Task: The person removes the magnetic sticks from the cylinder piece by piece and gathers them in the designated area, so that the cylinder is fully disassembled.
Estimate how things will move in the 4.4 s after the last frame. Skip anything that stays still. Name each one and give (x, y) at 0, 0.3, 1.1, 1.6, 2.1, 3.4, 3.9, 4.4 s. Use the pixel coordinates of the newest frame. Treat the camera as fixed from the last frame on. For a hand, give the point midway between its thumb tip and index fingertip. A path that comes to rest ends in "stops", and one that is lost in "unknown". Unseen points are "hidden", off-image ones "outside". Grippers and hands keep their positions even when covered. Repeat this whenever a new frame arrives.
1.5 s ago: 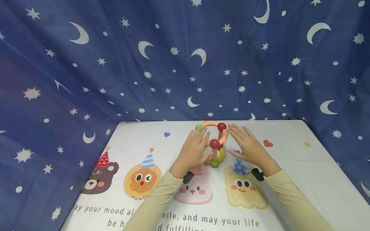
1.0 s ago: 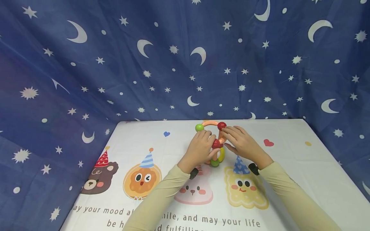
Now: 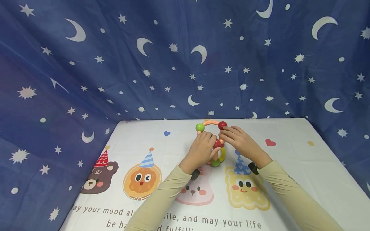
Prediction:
curved peach magnetic stick: (223, 140) (223, 141) (226, 142) (228, 145) (237, 145) (252, 142) stops
right hand: (224, 138) (224, 138) (226, 141) (231, 146) (242, 148) (257, 141) (257, 136) (229, 137)

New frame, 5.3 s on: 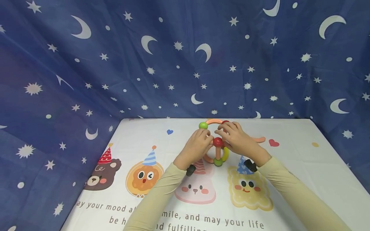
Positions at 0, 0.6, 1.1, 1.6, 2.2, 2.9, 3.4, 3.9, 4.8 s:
red magnetic ball: (218, 142) (219, 142) (218, 142) (219, 143) (222, 145) (237, 136) (249, 132) (243, 137) (233, 122)
right hand: (219, 137) (219, 144) (218, 144) (219, 144) (222, 145) (236, 136) (248, 134) (243, 139) (236, 134)

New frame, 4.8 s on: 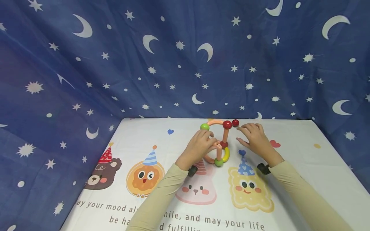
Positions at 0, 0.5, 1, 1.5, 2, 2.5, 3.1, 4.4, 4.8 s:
left hand: (215, 144) (214, 143) (215, 143) (210, 138) (212, 138) (205, 126) stops
right hand: (237, 135) (221, 144) (218, 143) (217, 143) (215, 142) (216, 143) (218, 142) (219, 141) (222, 142)

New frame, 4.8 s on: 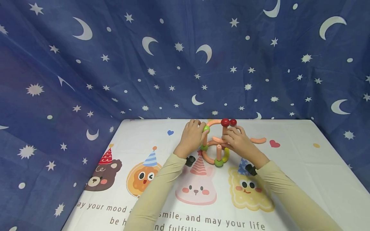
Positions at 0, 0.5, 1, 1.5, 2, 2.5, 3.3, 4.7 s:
curved peach magnetic stick: (219, 140) (239, 140) (257, 142) (258, 147) (259, 147) (259, 146) hidden (265, 145)
right hand: (221, 143) (241, 142) (260, 144) (260, 146) (264, 147) (265, 147) (224, 125) (220, 126)

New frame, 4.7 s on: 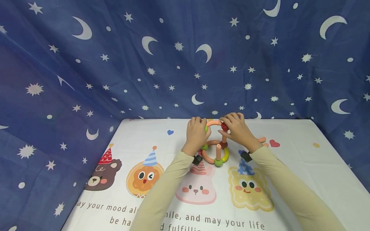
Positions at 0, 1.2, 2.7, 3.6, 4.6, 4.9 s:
red magnetic ball: (225, 126) (227, 127) (228, 128) (228, 129) (241, 129) (238, 133)
right hand: (219, 126) (225, 128) (227, 129) (227, 129) (241, 130) (238, 134)

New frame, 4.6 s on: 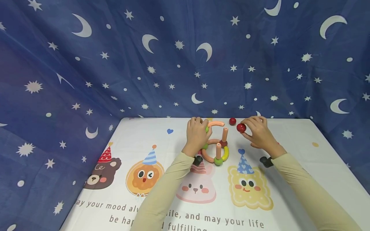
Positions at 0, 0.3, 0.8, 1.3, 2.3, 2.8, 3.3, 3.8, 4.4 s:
red magnetic ball: (241, 128) (238, 132) (232, 138) (229, 128) hidden hidden hidden hidden hidden
curved peach magnetic stick: (216, 123) (216, 123) (216, 123) (216, 123) (216, 123) (216, 125) (216, 125) (217, 128) (216, 132)
right hand: (241, 129) (238, 134) (230, 138) (229, 126) (219, 123) (217, 126) (218, 126) (220, 129) (221, 131)

